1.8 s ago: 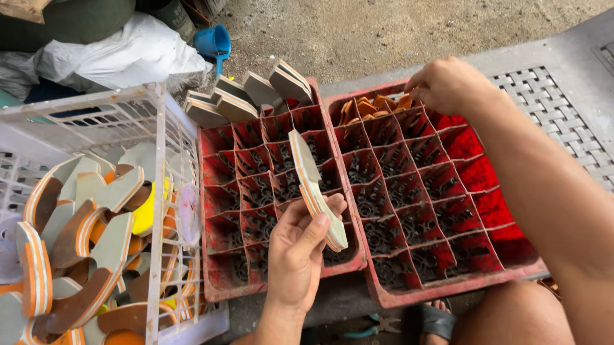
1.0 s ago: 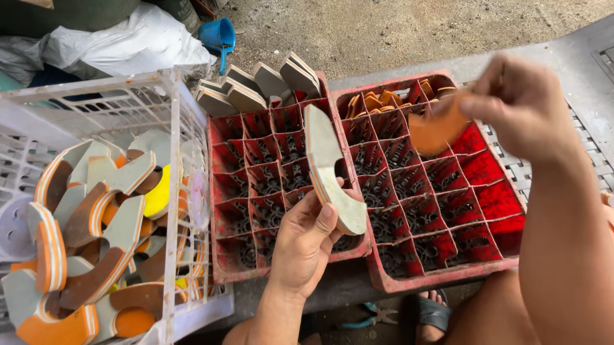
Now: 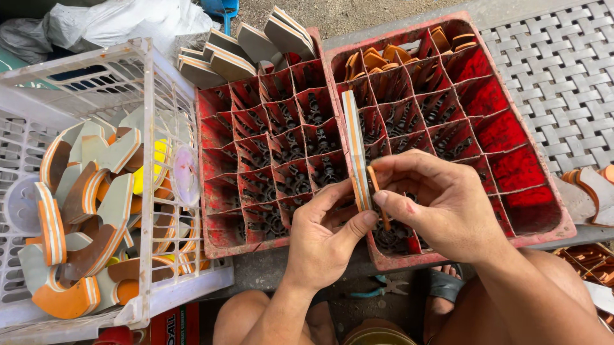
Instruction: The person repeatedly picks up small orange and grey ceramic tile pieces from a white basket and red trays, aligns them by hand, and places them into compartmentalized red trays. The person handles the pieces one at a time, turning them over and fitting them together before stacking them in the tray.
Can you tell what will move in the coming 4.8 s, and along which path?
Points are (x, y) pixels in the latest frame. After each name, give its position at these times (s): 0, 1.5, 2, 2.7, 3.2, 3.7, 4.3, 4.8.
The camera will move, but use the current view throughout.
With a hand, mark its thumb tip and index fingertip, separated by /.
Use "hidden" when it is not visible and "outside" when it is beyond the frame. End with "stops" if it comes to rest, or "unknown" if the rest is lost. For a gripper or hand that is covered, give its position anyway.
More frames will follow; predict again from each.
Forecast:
grey layered knife-shaped piece: (356, 153) (362, 158) (383, 170) (392, 177) (389, 171) (386, 174) (430, 208) (412, 222)
curved orange handle piece: (378, 197) (377, 194) (392, 209) hidden hidden hidden hidden hidden
left hand: (374, 215)/(369, 178) (386, 226)/(373, 183) (364, 216)/(361, 166) (381, 215)/(391, 201) (379, 212)/(390, 207) (377, 208)/(388, 206) (377, 208)/(420, 237) (377, 214)/(419, 228)
right hand: (383, 199)/(378, 167) (378, 197)/(378, 168) (410, 194)/(398, 157) (377, 191)/(375, 157) (376, 186)/(375, 162) (370, 190)/(371, 165) (487, 144)/(420, 201) (462, 173)/(398, 211)

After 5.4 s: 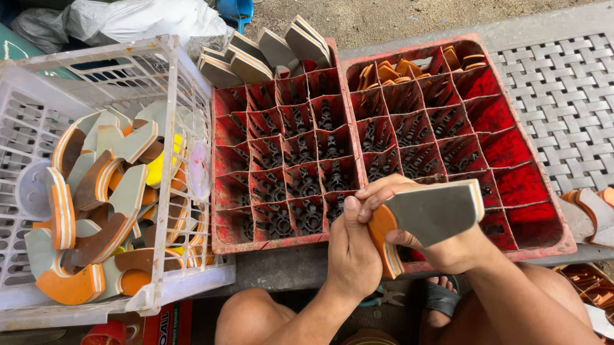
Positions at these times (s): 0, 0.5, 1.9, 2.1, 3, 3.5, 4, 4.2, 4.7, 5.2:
grey layered knife-shaped piece: (422, 220) (413, 216) (407, 201) (153, 152) (92, 132) stops
curved orange handle piece: hidden hidden (405, 246) (164, 219) hidden hidden hidden hidden hidden hidden
grey layered knife-shaped piece: hidden hidden hidden hidden hidden hidden (243, 54) (246, 58) (196, 4) (399, 163)
left hand: (347, 204)/(396, 214) (339, 199)/(387, 207) (346, 209)/(395, 222) (125, 208)/(144, 206) (418, 303)/(392, 279) (400, 271)/(396, 253) (387, 273)/(394, 248) (385, 272)/(387, 249) (386, 272)/(378, 254) (354, 191)/(397, 177)
right hand: (387, 243)/(372, 208) (375, 234)/(365, 199) (487, 161)/(410, 191) (477, 133)/(463, 144) (357, 130)/(369, 122) (224, 68)/(248, 40) (231, 53)/(238, 42) (240, 43)/(242, 40) (247, 8)/(259, 5) (390, 69)/(379, 87)

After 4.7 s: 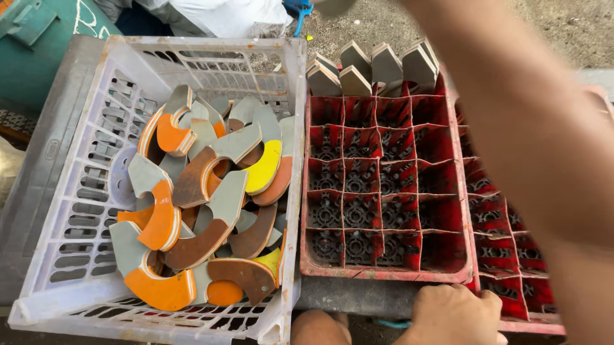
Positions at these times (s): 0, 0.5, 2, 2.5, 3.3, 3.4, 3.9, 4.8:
grey layered knife-shaped piece: (331, 6) outside (467, 194) (483, 207) (486, 220) (488, 220) (495, 220) (499, 223)
curved brown and orange handle piece: hidden hidden outside (561, 244) (523, 253) stops
left hand: (495, 332)/(477, 307) (570, 283)/(592, 265) (483, 209)/(477, 202) (501, 224)/(494, 216) (498, 235)/(499, 234) (499, 237)/(498, 235) (515, 237)/(501, 229) (517, 241)/(499, 230)
right hand: (388, 23)/(399, 21) outside outside (549, 237)/(532, 200) (526, 239)/(506, 217) (524, 239)/(505, 220) stops

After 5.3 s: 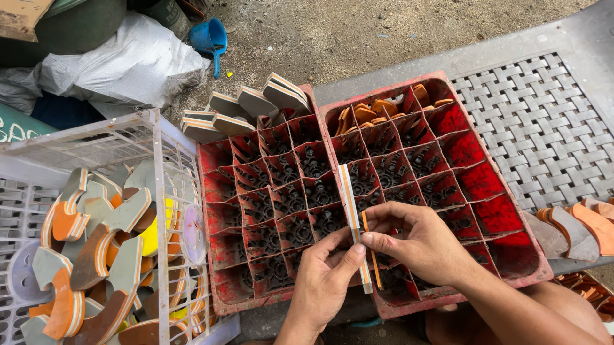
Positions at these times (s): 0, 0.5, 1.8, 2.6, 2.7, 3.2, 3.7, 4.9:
grey layered knife-shaped piece: (355, 228) (358, 230) (350, 221) (347, 223) (347, 223) (346, 224) (338, 225) (265, 86)
curved brown and orange handle piece: (371, 249) (372, 251) (367, 247) (366, 250) (366, 250) (364, 250) (411, 215) hidden
left hand: (361, 243)/(363, 229) (364, 245)/(368, 232) (365, 253)/(371, 226) (362, 255)/(371, 231) (362, 256)/(371, 232) (362, 256)/(370, 235) (345, 258)/(361, 242) (337, 252)/(325, 248)
right hand: (366, 237)/(363, 219) (366, 238)/(363, 220) (372, 302)/(352, 201) (368, 303)/(353, 201) (368, 303)/(353, 200) (369, 303)/(354, 201) (400, 230)/(393, 169) (248, 90)/(242, 78)

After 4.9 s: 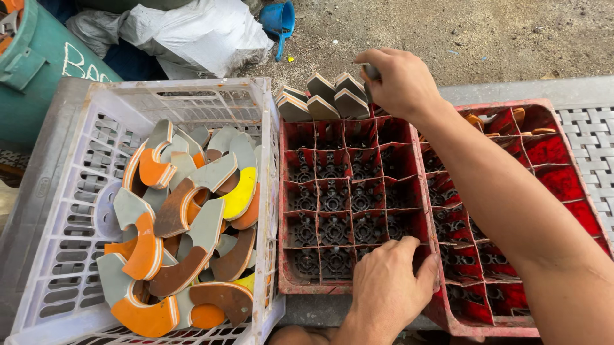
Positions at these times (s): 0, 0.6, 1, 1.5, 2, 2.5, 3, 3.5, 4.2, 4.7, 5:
grey layered knife-shaped piece: (370, 77) (389, 86) stops
curved brown and orange handle piece: hidden (346, 58) hidden hidden hidden (555, 212) (508, 257) (477, 265) (481, 269) (484, 266) (486, 268)
grey layered knife-shaped piece: (349, 84) (349, 84) (335, 86) (337, 103) (398, 155) (497, 240) (494, 230) (497, 235) (498, 235) (504, 234) (504, 234)
left hand: (437, 260)/(414, 253) (435, 263)/(411, 259) (435, 264)/(411, 260) (432, 263)/(406, 261) (385, 208)/(386, 199) (468, 258)/(486, 247) (466, 254)/(472, 241) (471, 262)/(466, 240) (482, 271)/(474, 240) stops
right hand: (361, 76)/(358, 63) (350, 68)/(352, 59) (327, 90)/(335, 73) (332, 91)/(332, 81) unknown

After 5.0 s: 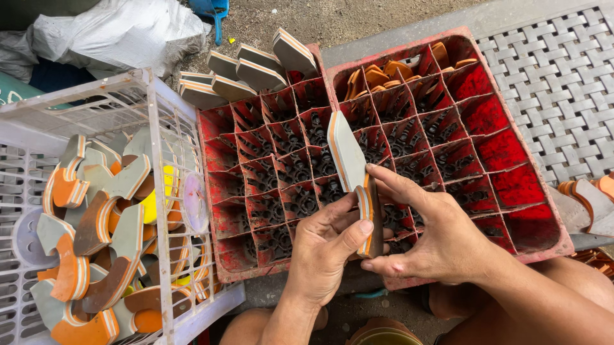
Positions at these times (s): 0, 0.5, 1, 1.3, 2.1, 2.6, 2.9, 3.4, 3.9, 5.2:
curved brown and orange handle piece: (374, 218) (365, 224) (380, 211) (387, 215) (378, 193) hidden hidden hidden hidden hidden
grey layered knife-shaped piece: (356, 182) (348, 186) (378, 167) (398, 172) (404, 158) (398, 183) (393, 193) (361, 191) (337, 179) (326, 176)
curved orange handle piece: hidden hidden hidden hidden hidden hidden hidden hidden (415, 79) (434, 175)
left hand: (367, 222)/(371, 190) (355, 221)/(372, 200) (365, 225)/(371, 212) (386, 247)/(377, 202) (392, 232)/(358, 181) (375, 223)/(378, 212) (378, 238)/(378, 225) (341, 206)/(361, 201) (316, 192)/(342, 185) (300, 193)/(331, 181)
right hand: (371, 270)/(371, 162) (372, 279)/(369, 169) (406, 201)/(403, 155) (414, 204)/(413, 183) (398, 194)/(409, 183) (382, 198)/(370, 186) (378, 201)/(368, 207) (397, 191)/(385, 157) (417, 80)/(417, 75) (453, 123)/(443, 129)

